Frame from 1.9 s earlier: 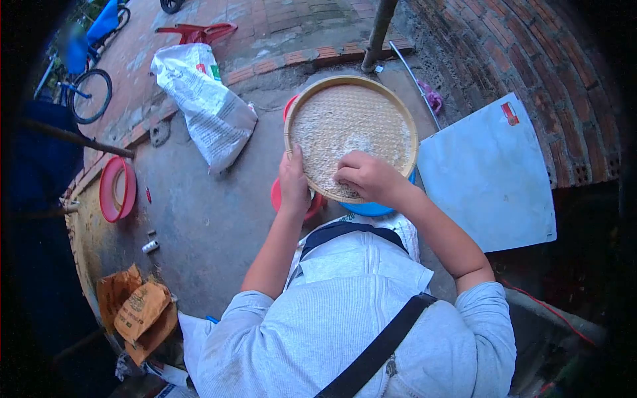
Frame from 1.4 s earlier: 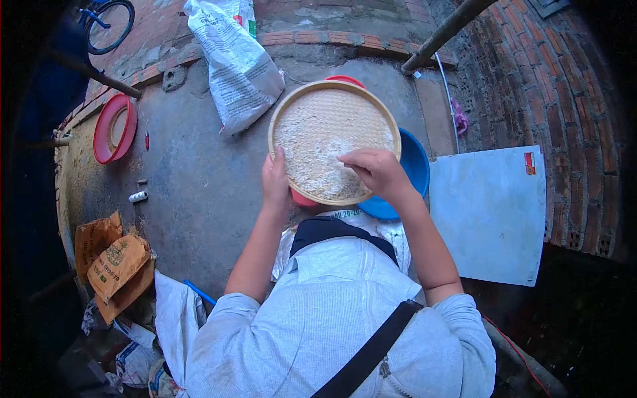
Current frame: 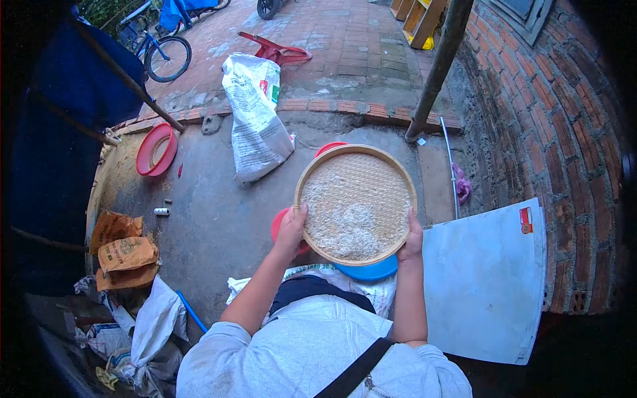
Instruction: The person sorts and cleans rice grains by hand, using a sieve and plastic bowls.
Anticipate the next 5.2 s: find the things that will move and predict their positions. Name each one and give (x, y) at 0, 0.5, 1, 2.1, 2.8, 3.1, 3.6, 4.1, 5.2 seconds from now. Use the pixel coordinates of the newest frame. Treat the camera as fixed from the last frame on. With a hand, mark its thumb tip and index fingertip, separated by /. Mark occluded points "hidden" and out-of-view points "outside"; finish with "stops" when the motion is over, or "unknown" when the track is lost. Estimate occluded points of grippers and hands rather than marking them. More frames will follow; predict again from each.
round woven bamboo sieve: (355, 205) (329, 187) (335, 197) (360, 197) (373, 222) (336, 199) (335, 206) (343, 212) (332, 213)
left hand: (303, 205)/(310, 201) (320, 237)/(320, 211) (316, 237)/(305, 217) (290, 196)/(291, 190) (287, 213)/(286, 208) (293, 192)/(303, 189) (281, 190)/(294, 181) (288, 190)/(303, 182) (285, 206)/(297, 201)
right hand: (411, 208)/(394, 200) (387, 189)/(370, 180) (386, 215)/(375, 200) (404, 214)/(393, 203) (409, 242)/(401, 231) (391, 214)/(380, 203) (333, 227)/(338, 208) (346, 218)/(342, 210) (342, 244)/(339, 238)

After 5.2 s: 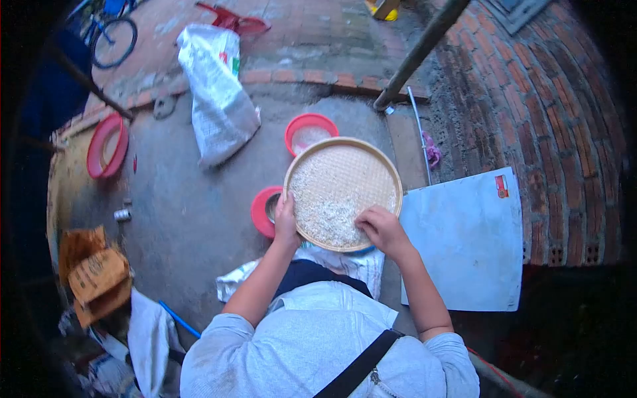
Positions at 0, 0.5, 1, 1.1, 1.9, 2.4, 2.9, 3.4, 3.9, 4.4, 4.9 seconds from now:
round woven bamboo sieve: (342, 194) (203, 200) (265, 199) (296, 197) (384, 185) (362, 189) (373, 192) (378, 192) (414, 217) (426, 233) (413, 237)
left hand: (290, 193)/(300, 184) (168, 236)/(169, 224) (208, 222)/(214, 206) (233, 208)/(241, 195) (360, 218)/(368, 199) (341, 196)/(344, 191) (284, 198)/(282, 186) (353, 191)/(358, 176) (403, 241)/(412, 237) (426, 242)/(430, 240) (409, 237)/(413, 233)
right hand: (364, 226)/(362, 221) (292, 204)/(288, 198) (331, 182)/(315, 185) (371, 178)/(339, 176) (445, 201)/(425, 188) (422, 193)/(402, 185) (428, 202)/(411, 193) (435, 210)/(419, 199) (455, 243)/(444, 230) (458, 260)/(449, 248) (445, 272)/(438, 257)

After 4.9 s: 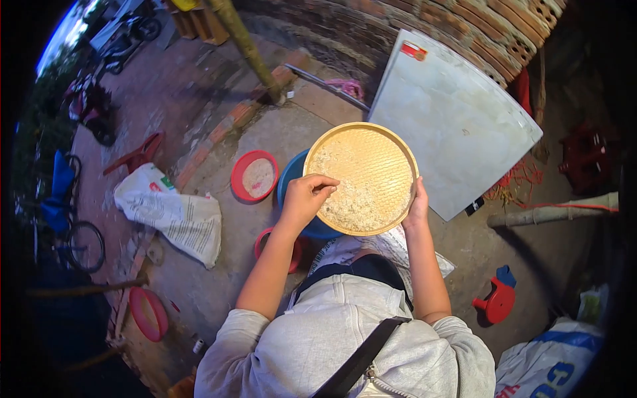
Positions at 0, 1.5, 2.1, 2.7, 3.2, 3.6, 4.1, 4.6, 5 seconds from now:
round woven bamboo sieve: (360, 178) (360, 179) (353, 181) (292, 189) (347, 145) (317, 153) (322, 164) (316, 161) (301, 160)
small red plastic stool: (276, 251) (279, 250) (274, 228) (263, 232) stops
small metal cup: (267, 245) (276, 248) (270, 225) (261, 228) stops
left hand: (333, 190)/(335, 183) (264, 271)/(262, 273) (263, 247)/(265, 248) (290, 201)/(279, 179) (364, 181)/(364, 171) (303, 171)/(304, 162) (244, 208)/(243, 205) (240, 205)/(241, 204) (249, 175)/(257, 169)
right hand: (420, 176)/(402, 170) (403, 178)/(390, 173) (394, 181)/(381, 178) (341, 160)/(325, 164) (407, 128)/(387, 127) (378, 124)/(357, 126) (373, 137)/(356, 140) (367, 134)/(351, 137) (362, 128)/(352, 130)

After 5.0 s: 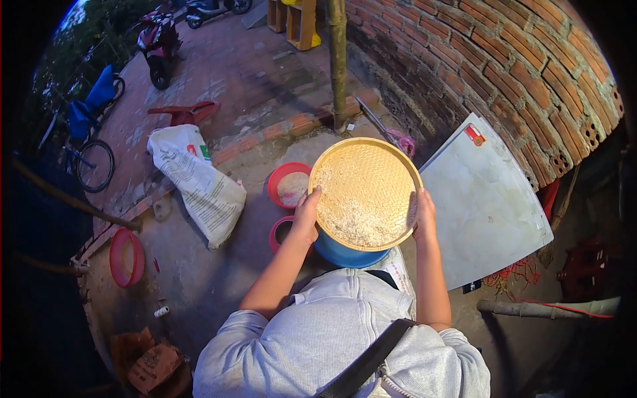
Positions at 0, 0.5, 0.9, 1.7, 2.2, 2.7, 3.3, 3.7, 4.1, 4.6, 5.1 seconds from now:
round woven bamboo sieve: (365, 194) (372, 193) (368, 196) (357, 191) (311, 185) (225, 222) (231, 231) (289, 208) (314, 194) (364, 195) (400, 199)
left hand: (321, 187)/(326, 185) (326, 189)/(334, 185) (321, 192)/(329, 189) (311, 190)/(320, 185) (270, 199)/(280, 193) (202, 249)/(204, 243) (209, 256)/(210, 251) (244, 224)/(253, 220) (291, 207)/(282, 189) (366, 233)/(372, 228) (436, 213)/(437, 213)
right hand: (421, 188)/(411, 186) (375, 222)/(369, 207) (373, 237)/(365, 231) (364, 235)/(355, 230) (341, 205)/(335, 202) (297, 209)/(294, 205) (301, 216)/(305, 218) (337, 189)/(326, 193) (368, 183)/(353, 183) (417, 194)/(401, 190) unknown

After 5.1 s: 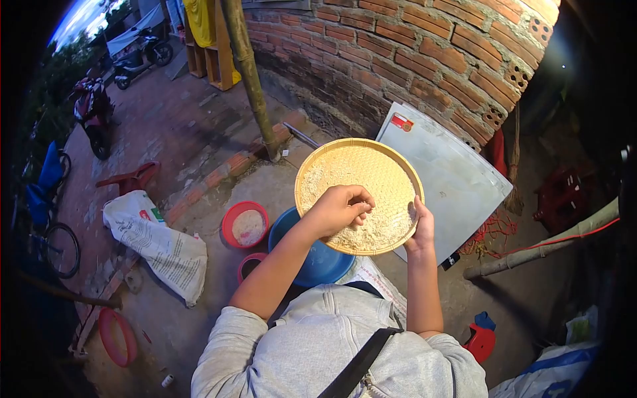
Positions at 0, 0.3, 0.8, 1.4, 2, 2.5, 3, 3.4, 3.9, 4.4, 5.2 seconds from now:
round woven bamboo sieve: (337, 207) (358, 203) (312, 213) (305, 212) (293, 222) (295, 224) (341, 199) (363, 214) (367, 209) (360, 209) (259, 232)
left hand: (369, 209)/(371, 209) (368, 200)/(370, 200) (243, 200)/(241, 215) (227, 259)/(233, 258) (244, 225)/(253, 219) (252, 224)/(258, 219) (289, 199)/(290, 191) (311, 206)/(314, 199) (314, 198)/(317, 188) (374, 233)/(380, 213) (223, 249)/(223, 243)

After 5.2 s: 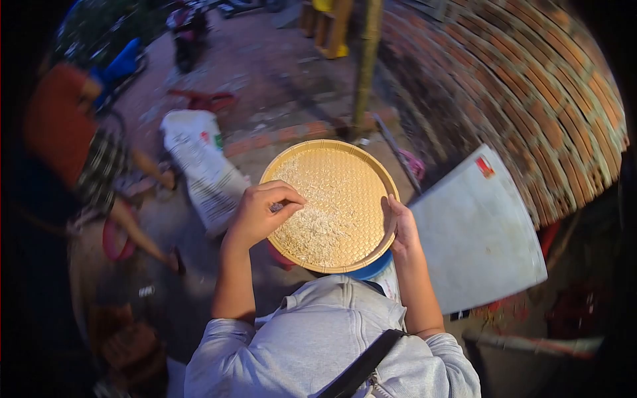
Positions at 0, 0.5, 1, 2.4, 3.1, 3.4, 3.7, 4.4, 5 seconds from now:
round woven bamboo sieve: (329, 206) (260, 221) (349, 197) (280, 204) (288, 213) (234, 224) (208, 241) (300, 205) (347, 196)
left hand: (298, 207)/(301, 202) (219, 237)/(218, 232) (255, 214)/(255, 212) (228, 216)/(234, 209) (238, 224)/(243, 216) (196, 248)/(199, 242) (179, 272)/(179, 264) (246, 212)/(250, 204) (311, 228)/(308, 206)
right hand: (391, 194)/(380, 194) (309, 185)/(298, 188) (401, 196)/(393, 194) (301, 216)/(298, 197) (300, 226)/(293, 221) (311, 202)/(309, 197) (290, 220)/(285, 217) (359, 191)/(343, 194) (403, 198)/(385, 192)

